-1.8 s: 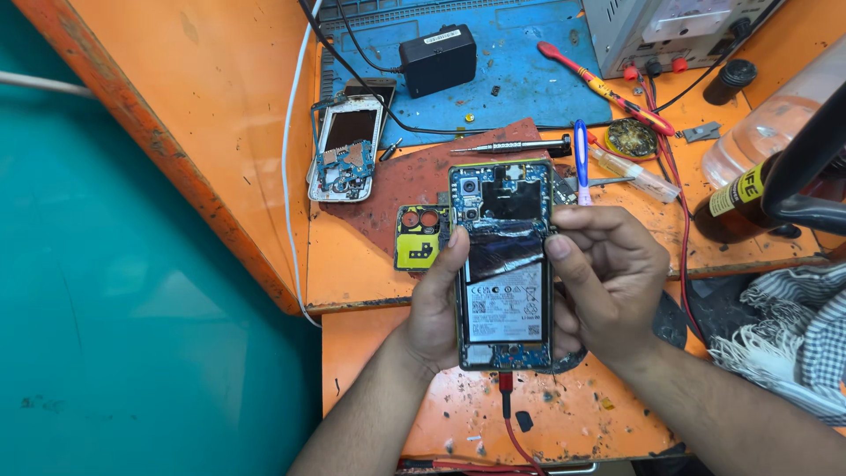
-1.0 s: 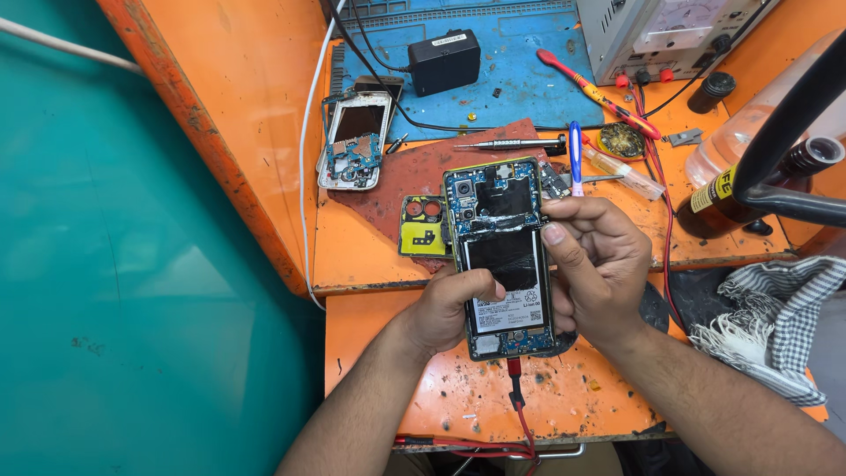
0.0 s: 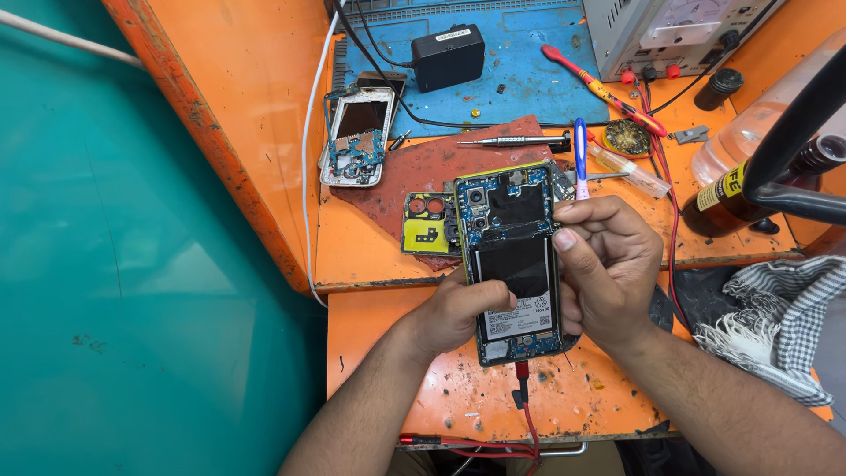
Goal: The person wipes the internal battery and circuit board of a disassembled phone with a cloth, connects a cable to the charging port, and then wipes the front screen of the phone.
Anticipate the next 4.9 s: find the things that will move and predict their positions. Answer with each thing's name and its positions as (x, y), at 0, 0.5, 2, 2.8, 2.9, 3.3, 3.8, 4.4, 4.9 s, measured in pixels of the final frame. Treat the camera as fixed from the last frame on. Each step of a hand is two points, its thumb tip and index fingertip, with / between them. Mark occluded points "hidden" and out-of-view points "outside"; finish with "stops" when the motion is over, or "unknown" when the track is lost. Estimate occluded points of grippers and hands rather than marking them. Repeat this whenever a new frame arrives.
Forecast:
opened smartphone with yellow-green frame: (509, 263) (512, 268) (515, 271) (513, 268) (513, 268) (512, 265) (526, 269) (512, 262) (512, 261)
left hand: (505, 304)/(565, 287) (510, 308)/(565, 280) (509, 316)/(568, 284) (516, 288)/(563, 293) (519, 272)/(564, 286) (501, 239)/(564, 267) (516, 238)/(573, 276) (488, 209)/(563, 244) (487, 209)/(556, 233)
right hand: (566, 234)/(560, 222) (565, 229)/(566, 228) (580, 241)/(571, 227) (568, 256)/(565, 222) (568, 257)/(565, 219) (543, 267)/(557, 200) (549, 216)/(577, 194) (581, 205)/(568, 188) (550, 219)/(554, 180)

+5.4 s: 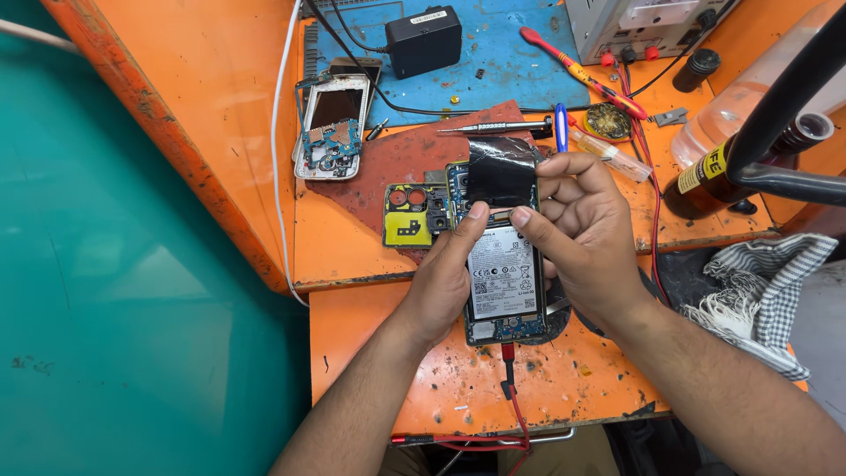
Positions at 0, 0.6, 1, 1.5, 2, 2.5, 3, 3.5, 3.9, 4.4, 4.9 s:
red charging cable: (520, 415) (517, 413) (516, 414) (513, 413) (503, 401) (493, 394) (503, 420) (511, 434) stops
left hand: (475, 203)/(538, 235) (475, 206)/(537, 232) (475, 208)/(529, 235) (473, 207)/(525, 231) (481, 207)/(523, 222) (472, 206)/(515, 235) (473, 208)/(517, 224) stops
right hand: (521, 212)/(542, 171) (520, 213)/(538, 156) (537, 215)/(514, 192) (525, 213)/(504, 199) (519, 217)/(501, 195) (518, 218)/(503, 200) (515, 218)/(498, 198) (517, 222)/(500, 207) stops

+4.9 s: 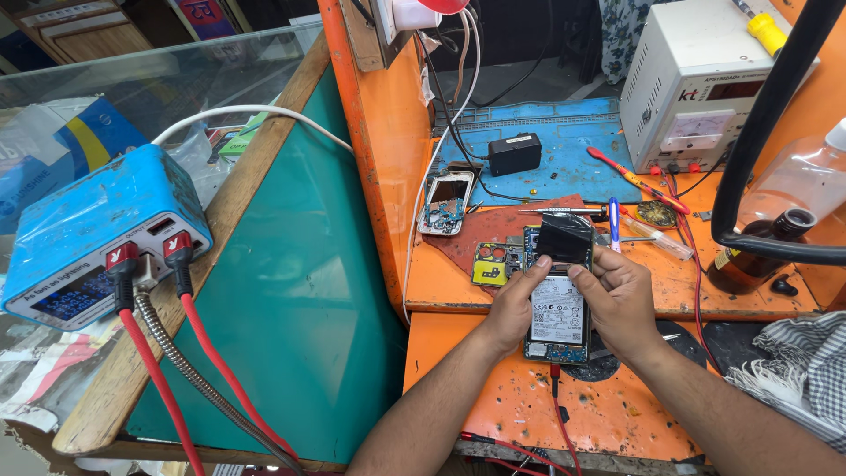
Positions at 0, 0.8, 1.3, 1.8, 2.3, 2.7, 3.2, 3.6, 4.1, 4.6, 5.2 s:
left hand: (541, 259)/(575, 273) (540, 262)/(573, 276) (541, 265)/(574, 279) (541, 266)/(573, 281) (543, 269)/(574, 285) (544, 270)/(573, 288) (545, 271)/(573, 287) (544, 272)/(572, 285) (546, 272)/(574, 285) (531, 259)/(583, 275) (520, 260)/(565, 266)
right hand: (574, 268)/(563, 257) (573, 272)/(563, 256) (572, 273)/(563, 255) (572, 273)/(563, 256) (572, 274)/(564, 257) (572, 275)/(564, 258) (570, 276)/(564, 261) (569, 275)/(563, 262) (570, 275)/(564, 261) (598, 266)/(569, 250) (593, 276)/(598, 250)

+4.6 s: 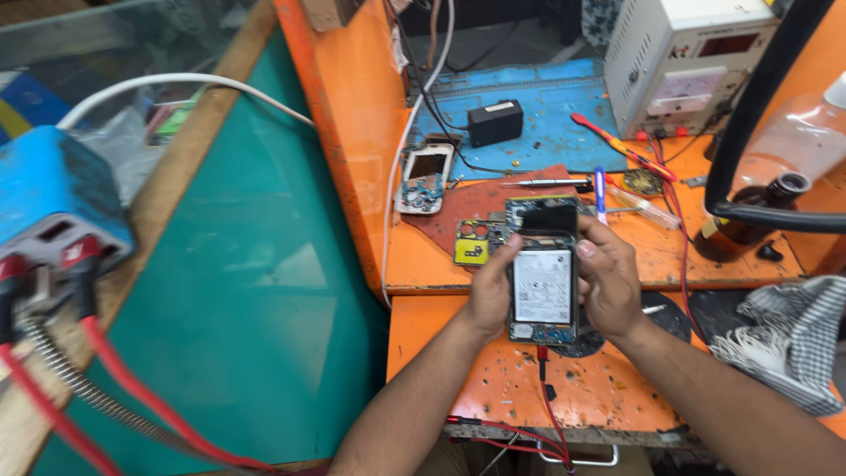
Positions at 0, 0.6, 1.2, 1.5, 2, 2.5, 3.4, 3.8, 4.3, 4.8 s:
left hand: (518, 237)/(572, 252) (507, 239)/(553, 243) (525, 250)/(552, 262) (524, 256)/(543, 267) (530, 269)/(547, 266) (563, 273)/(567, 261) (556, 271)/(566, 261) (552, 277)/(566, 266) (548, 286)/(559, 277) (550, 286)/(560, 279)
right hand: (588, 243)/(557, 227) (582, 254)/(588, 226) (581, 266)/(576, 241) (588, 271)/(578, 242) (588, 274)/(579, 242) (589, 274)/(580, 242) (570, 260)/(579, 225) (558, 271)/(561, 257) (562, 273)/(566, 263) (563, 275)/(569, 264)

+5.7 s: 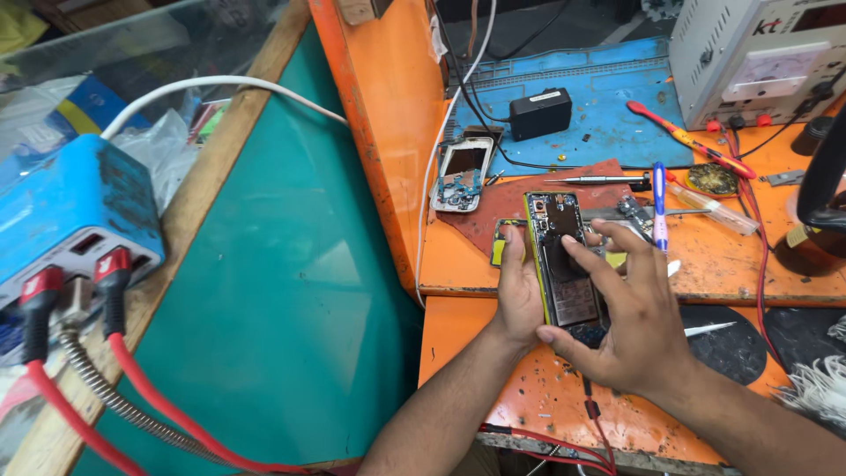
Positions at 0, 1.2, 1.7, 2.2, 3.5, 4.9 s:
opened smartphone with yellow-green frame: (566, 268) (619, 244) (620, 252) (610, 248) (597, 244) (599, 246)
left hand: (509, 226)/(589, 235) (605, 253)/(612, 247) (596, 250)/(602, 268) (557, 236)/(548, 283) (581, 242)/(577, 276) (579, 243)/(576, 278)
right hand: (543, 329)/(575, 242) (636, 256)/(621, 239) (651, 262)/(624, 241) (641, 261)/(614, 234) (649, 236)/(597, 230) (652, 238)/(595, 228)

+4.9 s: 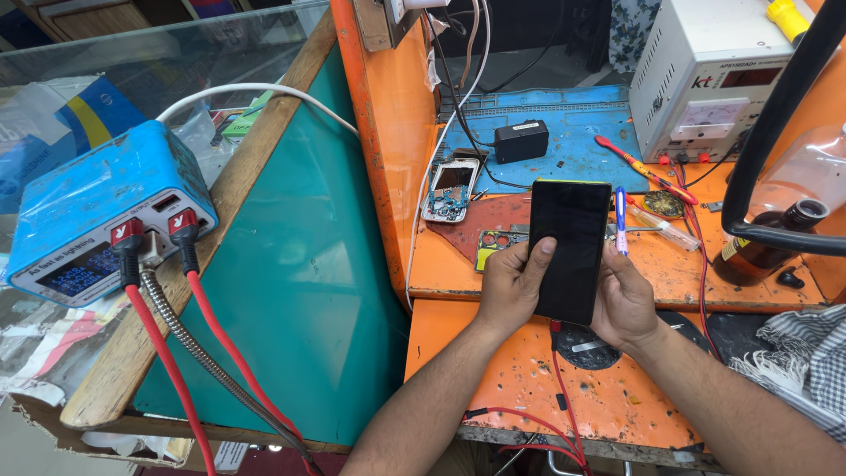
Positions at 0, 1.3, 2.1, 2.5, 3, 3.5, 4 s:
opened smartphone with yellow-green frame: (567, 251) (570, 252) (550, 252) (521, 243) (530, 241) (559, 239) (538, 244)
red charging cable: (566, 401) (567, 402) (568, 406) (559, 404) (573, 413) stops
checkered fringed cloth: (801, 365) (801, 365) (801, 365) (801, 365) (787, 352) (771, 348) (778, 353)
orange board with black circles: (611, 377) (611, 377) (611, 377) (611, 377) (599, 363) (589, 366) (596, 362)
left hand: (550, 246)/(548, 278) (551, 247)/(551, 279) (529, 236)/(557, 258) (501, 223)/(536, 235) (509, 221)/(541, 248) (539, 219)/(575, 233) (522, 217)/(536, 261)
right hand: (610, 245)/(564, 238) (612, 247)/(568, 240) (621, 286)/(598, 244) (628, 420)/(639, 406) (661, 448)/(684, 388) (651, 428)/(659, 378) (736, 426)/(721, 384)

